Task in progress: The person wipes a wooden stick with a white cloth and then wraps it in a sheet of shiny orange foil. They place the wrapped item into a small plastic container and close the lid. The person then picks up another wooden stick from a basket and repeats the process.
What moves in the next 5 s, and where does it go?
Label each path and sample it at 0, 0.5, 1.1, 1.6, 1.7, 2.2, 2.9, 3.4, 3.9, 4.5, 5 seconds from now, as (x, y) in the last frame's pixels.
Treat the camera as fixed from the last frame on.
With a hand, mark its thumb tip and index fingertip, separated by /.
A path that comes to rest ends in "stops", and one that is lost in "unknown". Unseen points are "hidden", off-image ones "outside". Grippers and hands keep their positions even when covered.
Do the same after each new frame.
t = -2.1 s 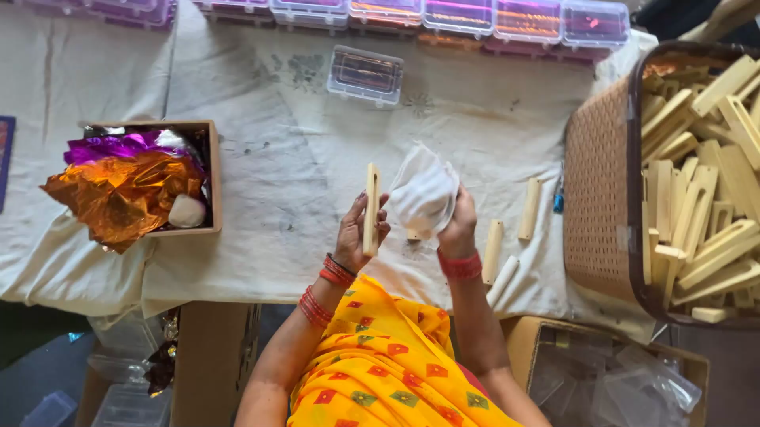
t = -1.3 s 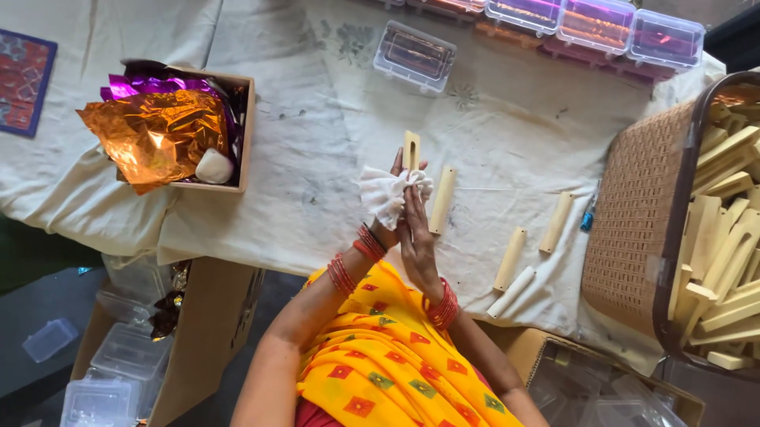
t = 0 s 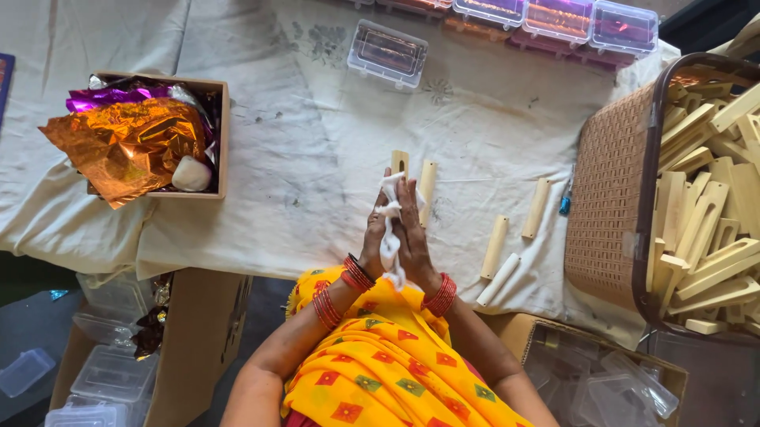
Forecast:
white cloth: (391, 225) (382, 207) (395, 182) (404, 171) (411, 163) (467, 205) (437, 208) (391, 188) (375, 172) (380, 173) (406, 153)
slotted wooden stick: (398, 193) (388, 190) (401, 206) (403, 201) (413, 205) (372, 174) (365, 163) stops
slotted wooden stick: (425, 193) (425, 193) (425, 193) (425, 193) (425, 193) (425, 193) (436, 138) (420, 125) (383, 126) (352, 93) (359, 103)
left hand: (385, 207)/(389, 174) (379, 195)/(379, 166) (386, 194)/(403, 177) (392, 195)/(402, 182) (401, 202)/(410, 189) (366, 172)/(367, 165) (422, 196)/(419, 156) (392, 164)/(407, 167) (370, 168)/(391, 167) (367, 158)/(381, 150) (386, 172)/(397, 159)
right hand: (394, 221)/(401, 184) (381, 210)/(395, 168) (409, 178)/(416, 148) (414, 167)/(410, 146) (419, 160)/(418, 139) (470, 215)/(488, 196) (438, 222)/(440, 201) (401, 202)/(394, 181) (380, 194)/(371, 171) (382, 190)/(381, 173) (403, 164)/(412, 146)

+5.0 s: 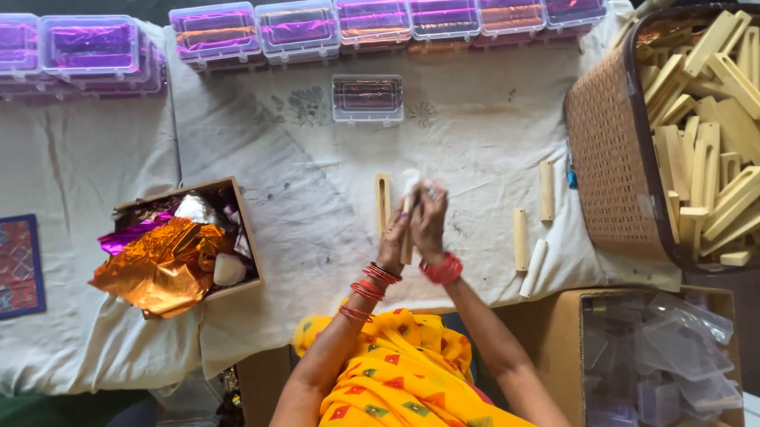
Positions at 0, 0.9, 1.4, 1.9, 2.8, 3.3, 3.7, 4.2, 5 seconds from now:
white cloth: (417, 189) (408, 254) (416, 212) (418, 208) (392, 221) (411, 190) (380, 254) (391, 236) (410, 184)
slotted wooden stick: (407, 228) (412, 236) (425, 256) (415, 273) (419, 265) (422, 260) (383, 235) (392, 205) (419, 262)
left hand: (404, 212)/(408, 194) (390, 219)/(387, 198) (415, 216)/(414, 200) (411, 230)/(412, 209) (379, 219)/(392, 200) (398, 210)/(413, 194) (358, 199)/(360, 177) (379, 202)/(383, 188) (391, 215)/(397, 185)
right hand: (417, 200)/(421, 180) (417, 261)/(408, 243) (429, 232)/(426, 211) (424, 222)/(427, 204) (403, 249)/(395, 234) (416, 195)/(417, 180) (389, 271)/(378, 245) (398, 249)/(392, 221) (412, 195)/(423, 162)

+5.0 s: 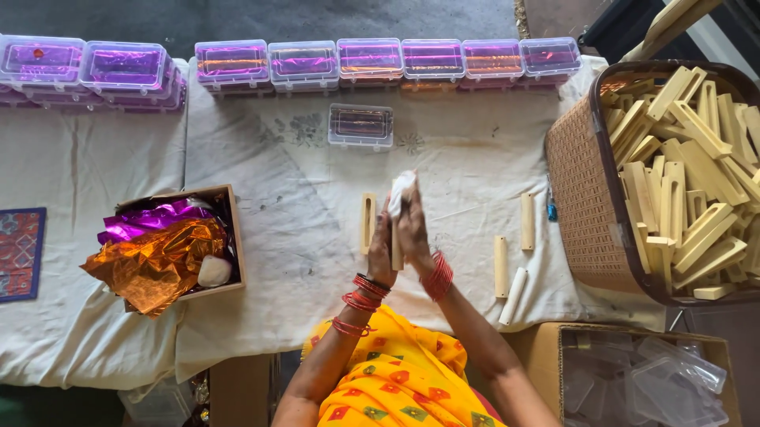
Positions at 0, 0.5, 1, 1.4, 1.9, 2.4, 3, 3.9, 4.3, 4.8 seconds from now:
white cloth: (401, 192) (420, 184) (385, 227) (400, 193) (411, 177) (386, 237) (377, 240) (415, 184) (401, 212) (386, 219)
slotted wooden stick: (397, 235) (410, 230) (389, 202) (400, 234) (408, 232) (379, 221) (376, 214) (409, 233) (390, 224) (391, 244)
left hand: (381, 216)/(389, 193) (394, 219)/(407, 202) (363, 220)/(384, 192) (385, 221)/(399, 194) (418, 250)/(406, 199) (366, 215)/(372, 196) (373, 214)/(372, 192) (408, 231)/(406, 209) (390, 223)/(390, 205) (379, 229)/(391, 207)
right hand: (403, 201)/(414, 175) (429, 193)/(443, 163) (388, 244)/(393, 210) (411, 207)/(420, 179) (428, 182)/(427, 172) (382, 253)/(379, 239) (385, 252)/(384, 226) (417, 186)/(430, 163) (416, 209)/(407, 191) (387, 219)/(394, 189)

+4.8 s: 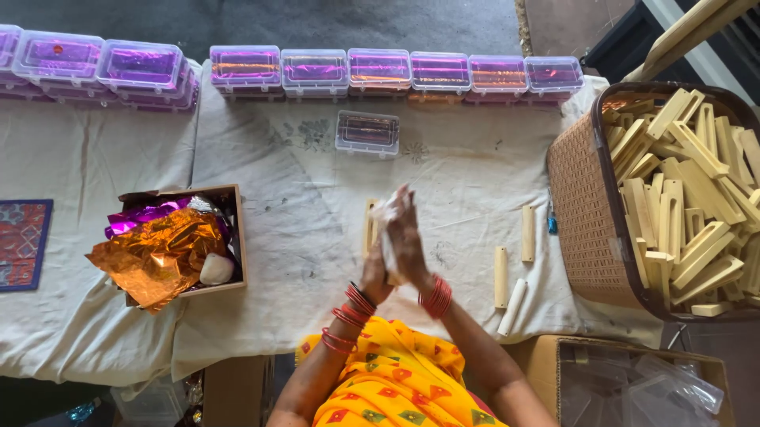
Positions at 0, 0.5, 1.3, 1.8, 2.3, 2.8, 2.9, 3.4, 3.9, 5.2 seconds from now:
white cloth: (387, 222) (367, 243) (398, 205) (369, 274) (400, 222) (364, 261) (371, 245) (372, 245) (409, 193) (396, 205)
slotted wooden stick: (391, 247) (372, 218) (400, 247) (356, 221) (399, 240) (362, 215) (374, 215) (372, 216) (405, 248) (402, 253)
left hand: (380, 231)/(392, 210) (364, 221)/(363, 196) (390, 234)/(402, 217) (344, 219)/(342, 196) (386, 243)/(389, 216) (349, 219)/(351, 195) (361, 222)/(362, 199) (358, 222)/(361, 197) (399, 242)/(400, 220) (390, 242)/(395, 222)
right hand: (388, 222)/(396, 192) (374, 258)/(374, 230) (406, 212)/(413, 185) (380, 277)/(371, 256) (399, 230)/(407, 206) (373, 267)/(367, 244) (375, 250)/(373, 228) (376, 264)/(377, 240) (417, 202)/(421, 183) (406, 205)/(407, 186)

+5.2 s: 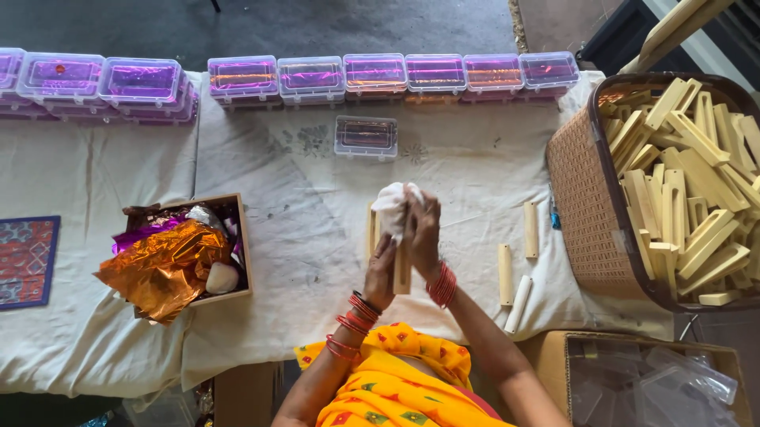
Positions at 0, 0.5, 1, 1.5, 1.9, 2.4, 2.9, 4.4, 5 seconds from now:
white cloth: (393, 208) (412, 221) (365, 238) (369, 228) (383, 241) (381, 257) (386, 238) (365, 220) (378, 237)
slotted wooden stick: (401, 255) (363, 246) (366, 256) (375, 253) (373, 258) (373, 250) (377, 238) hidden hidden
left hand: (389, 245)/(394, 224) (354, 237)/(352, 220) (359, 238)/(354, 219) (365, 236)/(355, 219) (368, 233)/(368, 221) (367, 234)/(388, 228) (376, 232)/(376, 212) (349, 234)/(382, 227) (385, 250)/(388, 233)
right hand: (403, 207)/(404, 188) (436, 208)/(444, 188) (390, 253)/(377, 244) (387, 268)/(385, 252) (411, 241)/(402, 258) (382, 290)/(379, 252) (370, 287)/(384, 244) (408, 266)/(381, 272) (399, 226)/(405, 196)

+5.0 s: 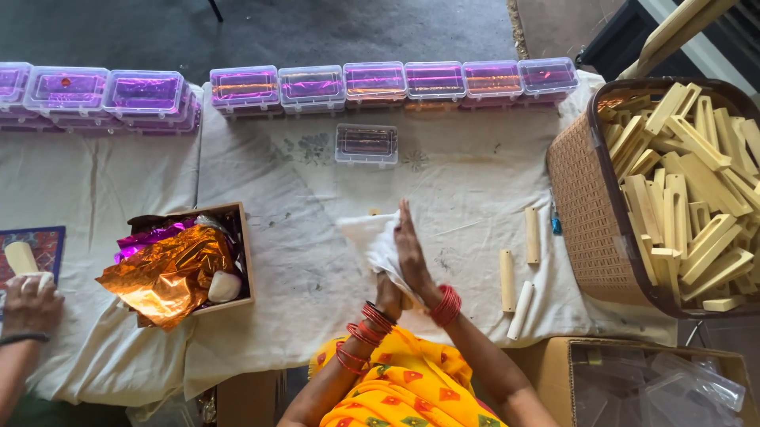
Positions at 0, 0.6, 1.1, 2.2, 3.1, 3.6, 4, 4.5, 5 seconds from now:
white cloth: (379, 243) (369, 220) (343, 224) (356, 217) (403, 211) (369, 215) (380, 232) (398, 229) (487, 228)
slotted wooden stick: hidden hidden (377, 281) (381, 286) hidden hidden hidden (419, 295) (381, 263)
left hand: (386, 256)/(389, 239) (380, 244)/(384, 225) (369, 244)/(369, 229) (384, 261)/(381, 235) (418, 268)/(423, 236) (370, 234)/(376, 214) (398, 248)/(401, 235) (425, 303)/(423, 272) (375, 279)/(385, 254)
right hand: (399, 232)/(404, 202) (388, 247)/(388, 214) (380, 280)/(380, 270) (389, 276)/(394, 239) (425, 246)/(438, 214) (397, 278)/(404, 245) (401, 269)/(401, 249) (430, 239)/(420, 236) (504, 274)/(510, 257)

